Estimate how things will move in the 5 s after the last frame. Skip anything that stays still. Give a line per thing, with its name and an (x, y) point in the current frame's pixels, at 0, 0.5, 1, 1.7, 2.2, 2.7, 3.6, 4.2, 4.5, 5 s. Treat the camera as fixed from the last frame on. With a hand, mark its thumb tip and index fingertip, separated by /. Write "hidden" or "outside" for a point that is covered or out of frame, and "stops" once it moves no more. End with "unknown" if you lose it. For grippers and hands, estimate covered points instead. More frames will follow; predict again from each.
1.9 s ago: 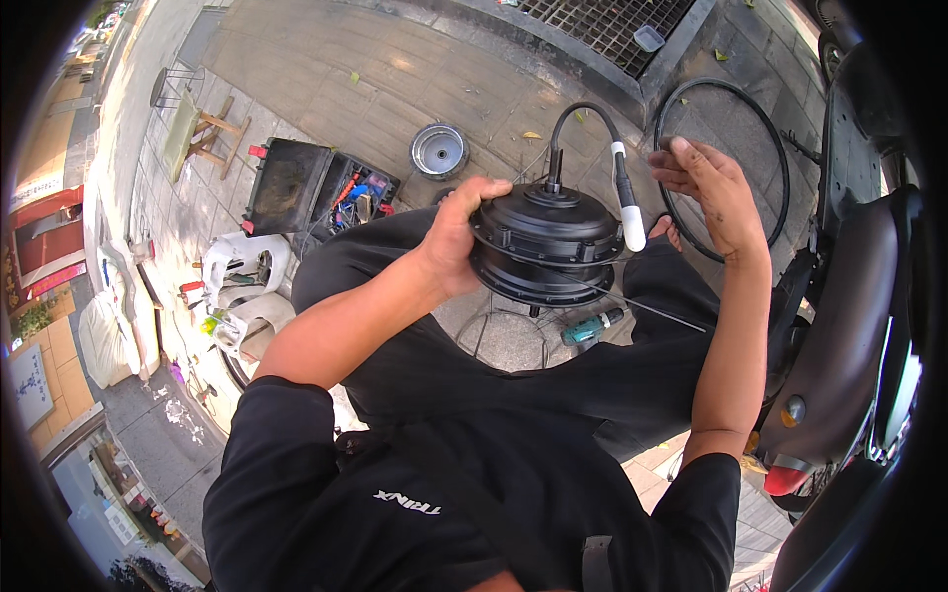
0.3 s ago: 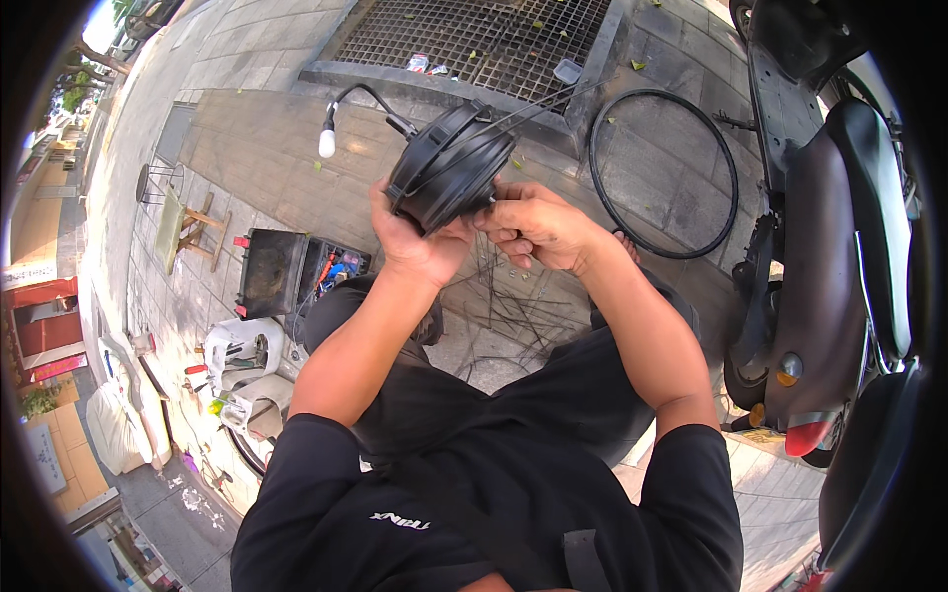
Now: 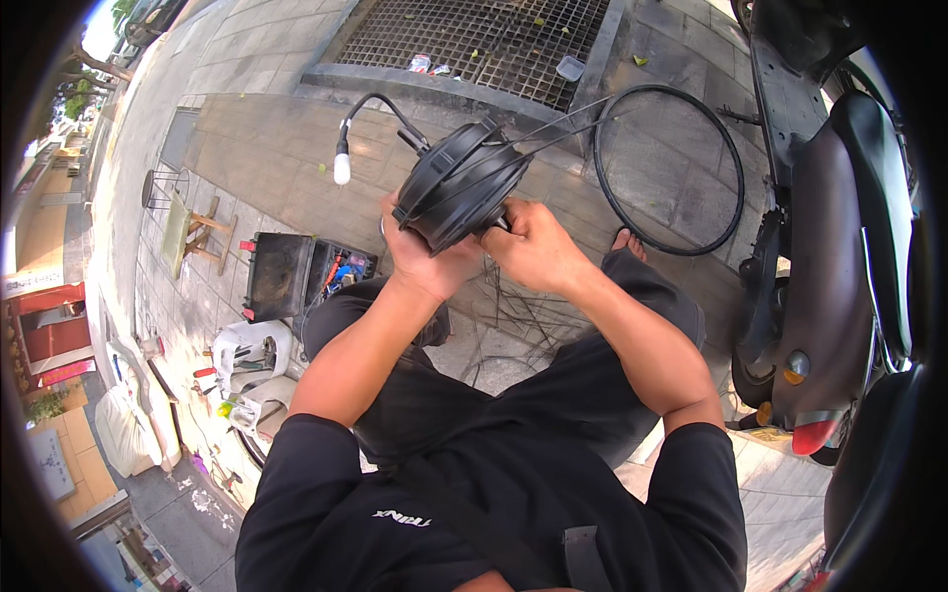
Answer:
black hub motor with cable and attached spokes: (461, 185) (507, 221) (497, 256) (491, 255) (504, 261) (480, 233) (509, 232) (486, 209) (486, 213) (486, 217)
left hand: (407, 180)/(463, 165) (405, 191)/(437, 193) (464, 205)/(500, 223) (458, 226)/(494, 226) (467, 231)/(497, 233) (459, 210)/(489, 208) (469, 198)/(506, 199) (448, 189)/(487, 183) (449, 189)/(481, 186) (454, 192)/(485, 193)
right hand: (493, 237)/(491, 233) (532, 263)/(521, 262) (539, 277)/(540, 277) (544, 256)/(538, 251) (521, 197)/(502, 177) (490, 252)/(447, 244) (548, 141)/(541, 123) (518, 176)/(530, 201) (516, 187)/(533, 221) (517, 193)/(535, 223)

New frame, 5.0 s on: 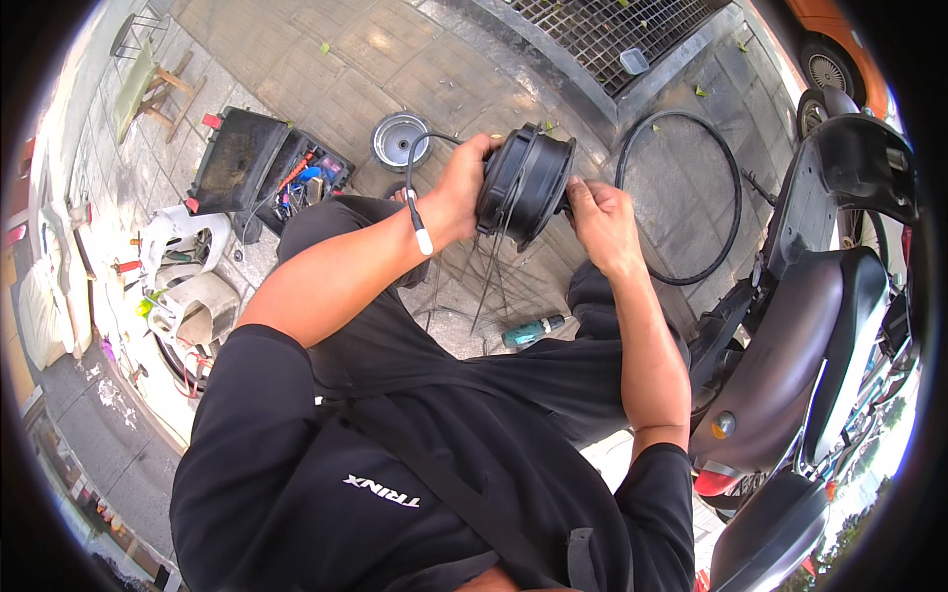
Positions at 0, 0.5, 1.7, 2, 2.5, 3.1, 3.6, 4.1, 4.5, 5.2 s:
black hub motor with cable and attached spokes: (524, 185) (508, 182) (316, 126) (314, 133) (374, 113) (441, 99) (467, 91) (485, 94) stops
thin black wheel spoke: hidden hidden (483, 216) (464, 232) (521, 223) (637, 181) (635, 203) stops
left hand: (497, 141)/(532, 158) (487, 140)/(532, 157) (286, 91)/(322, 67) (283, 106)/(315, 83) (315, 99)/(345, 81) (376, 72)/(417, 55) (388, 72)/(427, 59) (404, 70)/(443, 56) stops
right hand: (572, 177)/(573, 214) (562, 179)/(562, 211) (512, 214)/(517, 226) (510, 211)/(512, 220) (553, 204)/(560, 215) (677, 157)/(677, 169) (671, 177)/(670, 187) (664, 177)/(666, 185) (659, 178)/(661, 189) (674, 171)/(673, 166)

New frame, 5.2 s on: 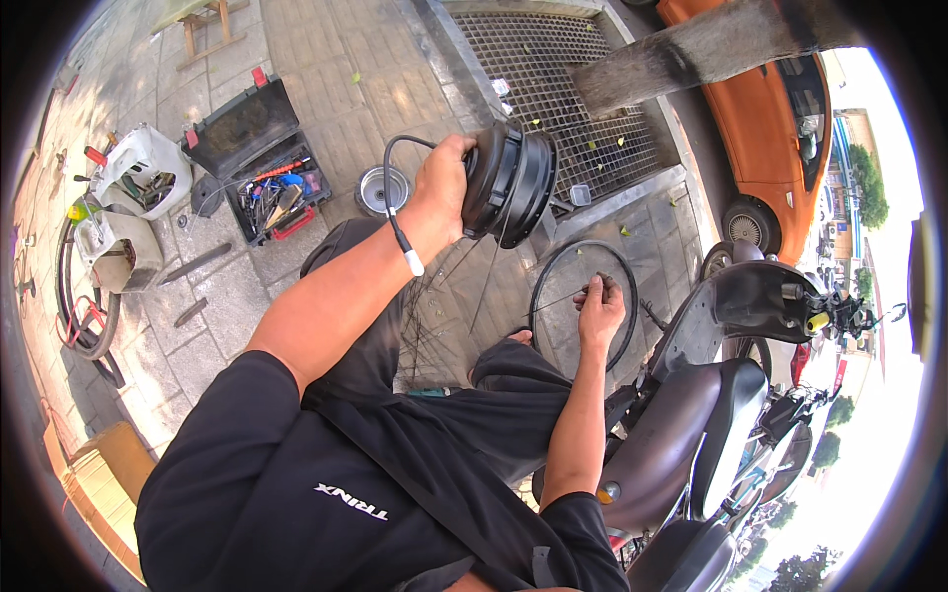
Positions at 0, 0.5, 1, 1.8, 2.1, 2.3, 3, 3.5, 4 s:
thin black wheel spoke: (560, 300) (690, 231) (623, 144) (523, 98) (545, 110) (522, 102) hidden hidden hidden
right hand: (598, 278)/(597, 276) (808, 265)/(807, 226) (728, 102)/(725, 76) (518, 26)/outside (557, 29)/(550, 2) (509, 43)/(502, 15) (467, 49)/(472, 37) (445, 90)/(443, 77) (402, 72)/(406, 52)

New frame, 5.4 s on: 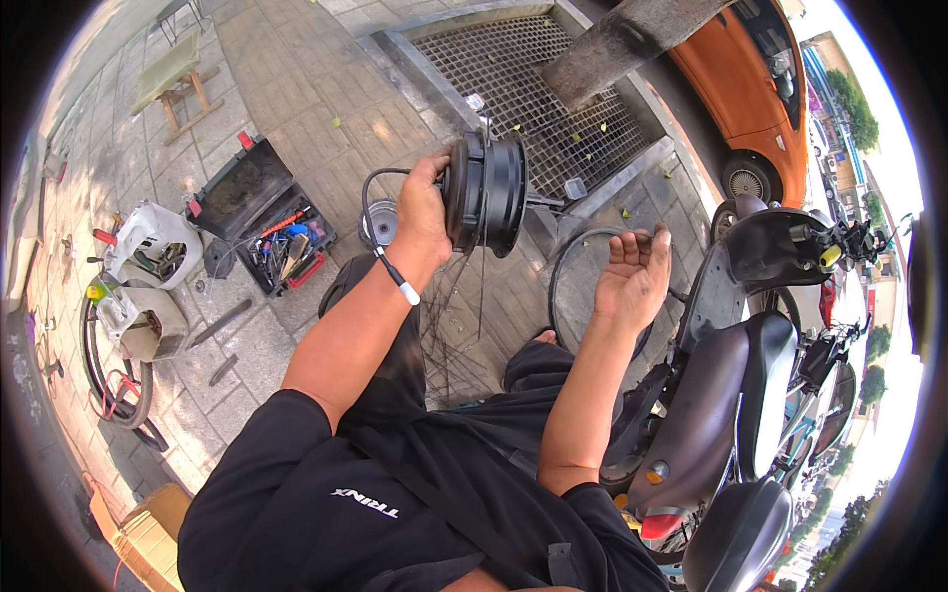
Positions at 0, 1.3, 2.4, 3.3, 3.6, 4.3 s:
right hand: (669, 237)/(657, 224) (626, 230)/(615, 229) (627, 234)/(611, 228) (627, 238)/(613, 234) (633, 239)/(620, 236) (643, 233)/(630, 229)

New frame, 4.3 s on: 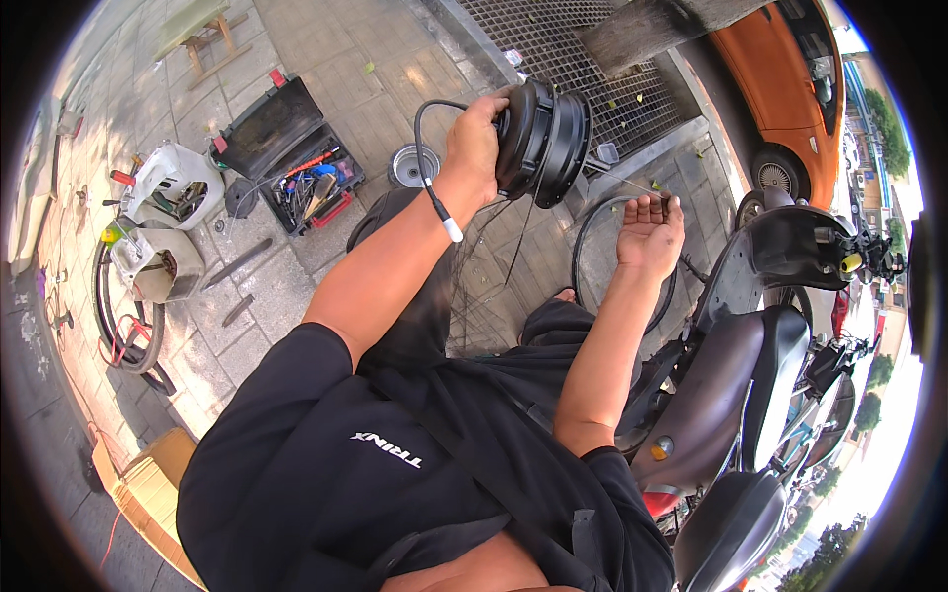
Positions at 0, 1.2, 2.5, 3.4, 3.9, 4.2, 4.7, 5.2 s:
thin black wheel spoke: (627, 181) (629, 194) (668, 193) (691, 162) (696, 143) (687, 121) (646, 76) hidden
left hand: (501, 101)/(529, 93) (505, 102)/(537, 89) (507, 104)/(537, 88) (511, 107)/(540, 90) (514, 107)/(543, 92) (512, 107)/(542, 93) (516, 108)/(547, 94) (517, 109)/(550, 95)
right hand: (678, 200)/(666, 194) (684, 213)/(672, 209) (722, 222)/(710, 217) (803, 185)/(784, 169) (814, 134)/(795, 119) (794, 86)/(779, 71) (682, 9)/outside (534, 24)/(523, 6)

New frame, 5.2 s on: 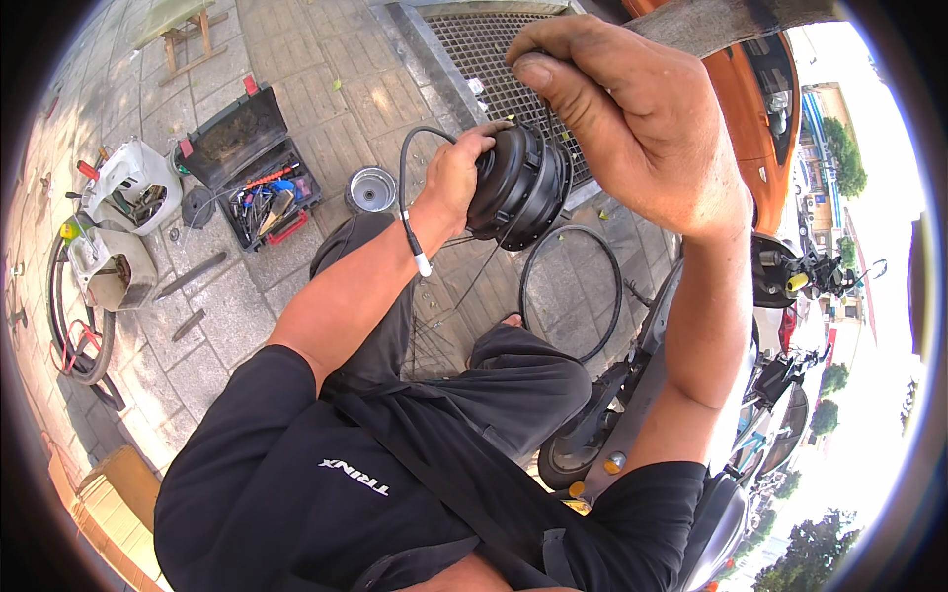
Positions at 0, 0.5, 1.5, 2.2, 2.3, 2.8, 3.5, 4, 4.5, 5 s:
black hub motor with cable and attached spokes: (518, 186) (512, 231) (513, 181) (520, 188) (517, 185) (511, 186) (510, 186) (503, 187) (509, 177) (508, 181)
thin black wheel spoke: hidden hidden (572, 203) (617, 255) (617, 267) (584, 234) (466, 181) (539, 191) (595, 200) (570, 200)
right hand: (537, 73)/(528, 54) (483, 163)/(485, 153) (593, 234)/(594, 216) (661, 324)/(665, 301) (656, 341)/(661, 318) (618, 278)/(617, 266) (549, 212)/(549, 190) (591, 114)/(607, 108) (644, 223)/(633, 224) (603, 215)/(590, 213)

